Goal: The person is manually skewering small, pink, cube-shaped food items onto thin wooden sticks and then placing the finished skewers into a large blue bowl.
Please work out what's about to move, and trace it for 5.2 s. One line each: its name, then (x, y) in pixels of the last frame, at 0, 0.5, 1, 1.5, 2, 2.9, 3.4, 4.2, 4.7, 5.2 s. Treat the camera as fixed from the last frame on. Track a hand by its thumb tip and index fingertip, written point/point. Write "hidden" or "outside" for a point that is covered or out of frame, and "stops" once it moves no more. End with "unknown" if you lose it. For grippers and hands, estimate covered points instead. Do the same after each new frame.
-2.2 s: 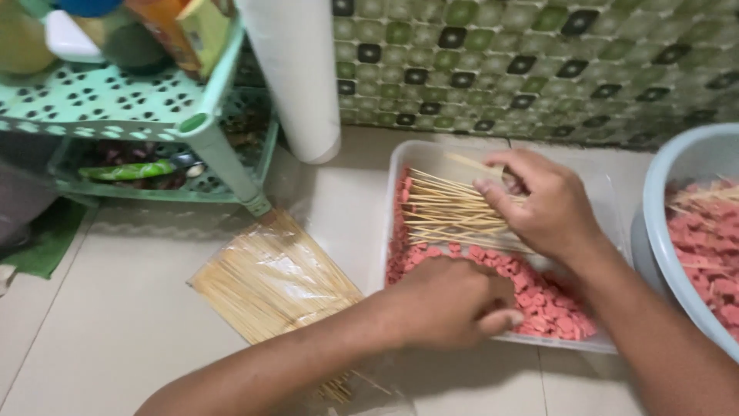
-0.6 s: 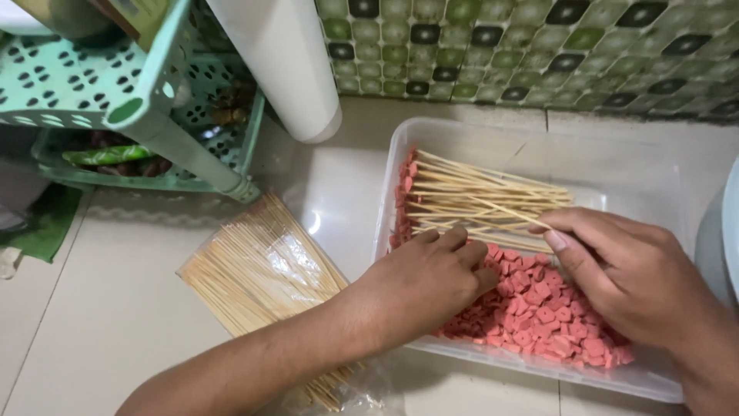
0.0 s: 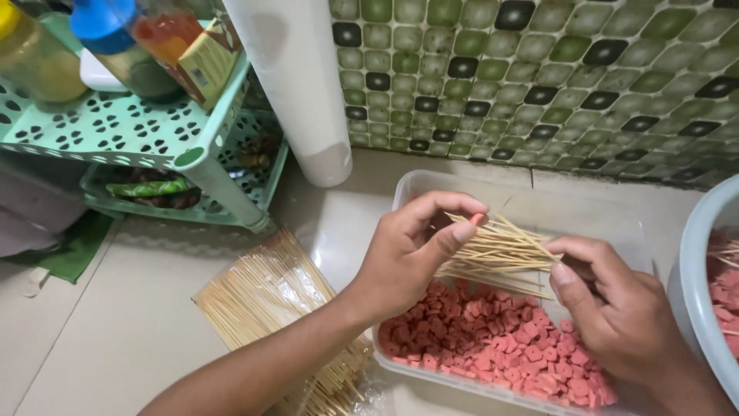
single wooden skewer: (538, 247) (532, 255) (531, 260) (535, 260) (533, 261) (524, 252) (486, 206) hidden hidden hidden
small pink food piece: (477, 218) (477, 222) (482, 230) (485, 231) (481, 233) (455, 243) (425, 194) hidden hidden hidden
left hand: (472, 225)/(485, 212) (473, 230)/(484, 212) (480, 236)/(488, 219) (476, 229)/(480, 223) (475, 229)/(476, 228) (512, 364)/(491, 354) (511, 364)/(488, 354) (511, 362)/(489, 355) (511, 363)/(483, 357) (508, 363)/(478, 360)
right hand: (559, 276)/(549, 246) (553, 283)/(538, 254) (551, 284)/(535, 255) (550, 282)/(539, 256) (545, 279)/(544, 266) (527, 261)/(518, 251) (489, 213)/(481, 206) (461, 241)/(461, 209) (465, 238)/(471, 231) (466, 238)/(468, 233)

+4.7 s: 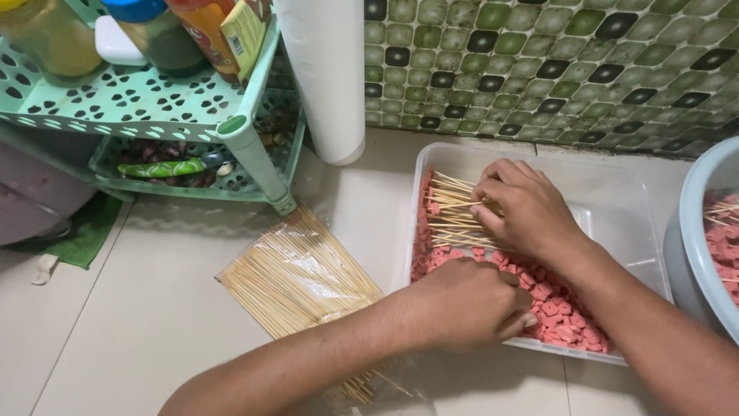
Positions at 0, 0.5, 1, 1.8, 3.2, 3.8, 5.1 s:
bunch of pink-tipped skewers: (468, 202) (469, 204) (472, 198) outside outside outside hidden
left hand: (532, 318)/(502, 317) (530, 318)/(498, 319) (528, 319)/(502, 315) (672, 178)/(687, 101) outside outside (477, 218)/(484, 218)
right hand: (475, 211)/(481, 204) (476, 211)/(477, 206) (485, 201)/(487, 197) (686, 226)/(670, 224) outside outside (493, 247)/(490, 233)

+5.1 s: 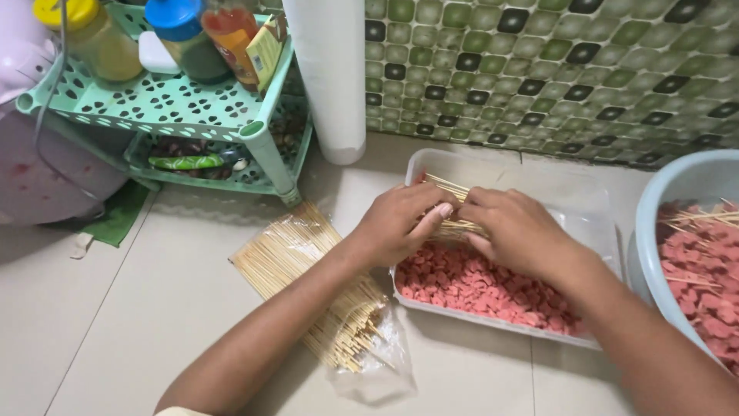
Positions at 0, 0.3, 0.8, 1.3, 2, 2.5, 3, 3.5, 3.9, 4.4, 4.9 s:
bunch of pink-tipped skewers: (457, 222) (451, 220) (445, 223) (442, 225) (447, 223) (457, 207) (497, 219) (683, 298) outside outside outside
left hand: (450, 208)/(458, 209) (429, 194)/(453, 200) (423, 194)/(446, 202) (422, 194)/(446, 202) (418, 195)/(443, 203) (409, 181)/(442, 176) (470, 217)/(535, 182) outside outside outside outside
right hand: (470, 237)/(469, 225) (457, 246)/(450, 227) (460, 248)/(454, 231) (455, 245)/(449, 230) (460, 243)/(463, 238) (458, 236)/(454, 233) (491, 240)/(483, 235) (691, 318)/(687, 292) outside outside outside

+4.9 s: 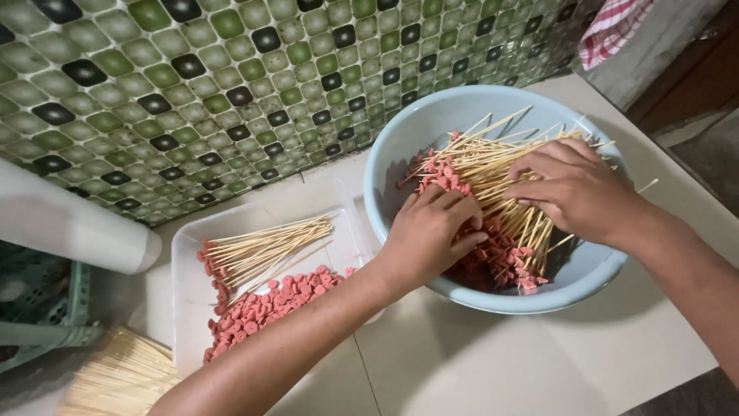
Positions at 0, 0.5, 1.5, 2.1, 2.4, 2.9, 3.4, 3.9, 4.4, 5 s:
bunch of pink-tipped skewers: (514, 185) (522, 198) hidden hidden hidden hidden hidden hidden hidden hidden
left hand: (483, 237)/(470, 224) (485, 239)/(475, 222) (372, 259)/(370, 246) (192, 294)/(187, 288) (214, 272)/(216, 259) (177, 279)/(214, 263) (173, 280)/(211, 265) stops
right hand: (543, 203)/(508, 197) (567, 180)/(541, 167) (522, 183)/(501, 179) (289, 269)/(261, 262) (280, 273)/(268, 263) (295, 271)/(283, 255) (300, 266)/(297, 255) (306, 262)/(308, 252) (296, 269)/(300, 257) (289, 270)/(281, 261)

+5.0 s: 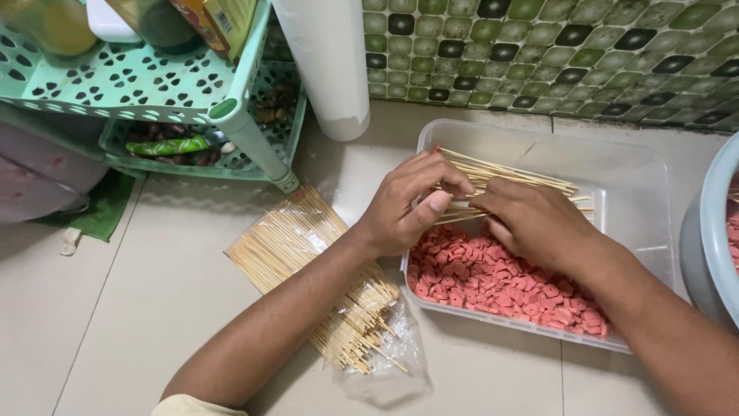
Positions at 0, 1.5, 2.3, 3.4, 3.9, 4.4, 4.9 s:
bunch of pink-tipped skewers: (476, 206) outside outside outside outside hidden hidden
left hand: (446, 194)/(471, 193) outside outside outside outside (622, 263)/(641, 249) (487, 168)/(496, 161)
right hand: (490, 227)/(480, 211) outside outside outside outside outside/(723, 254) (531, 217)/(510, 192)

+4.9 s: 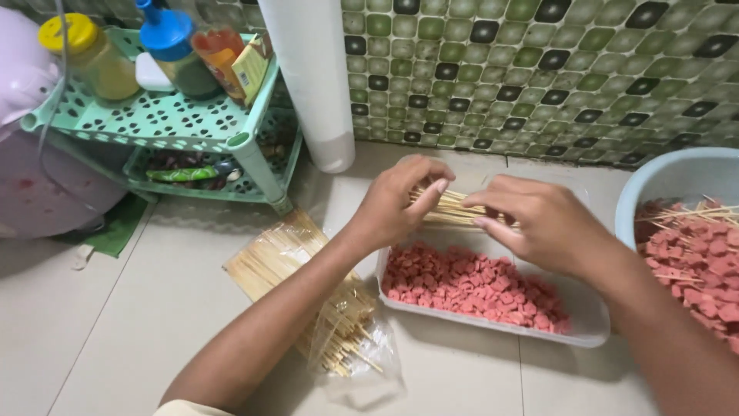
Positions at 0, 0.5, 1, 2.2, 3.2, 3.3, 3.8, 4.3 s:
bunch of pink-tipped skewers: (457, 209) (452, 202) (451, 206) (455, 207) (573, 244) (605, 261) outside outside
left hand: (443, 185)/(450, 180) (439, 183)/(448, 187) (435, 181)/(447, 187) (424, 173)/(442, 167) (542, 227)/(578, 169) (605, 253)/(634, 180) outside outside
right hand: (480, 225)/(463, 205) (464, 234)/(469, 228) (468, 237)/(464, 224) (463, 227)/(463, 221) (581, 256)/(571, 250) (616, 270)/(605, 266) outside outside

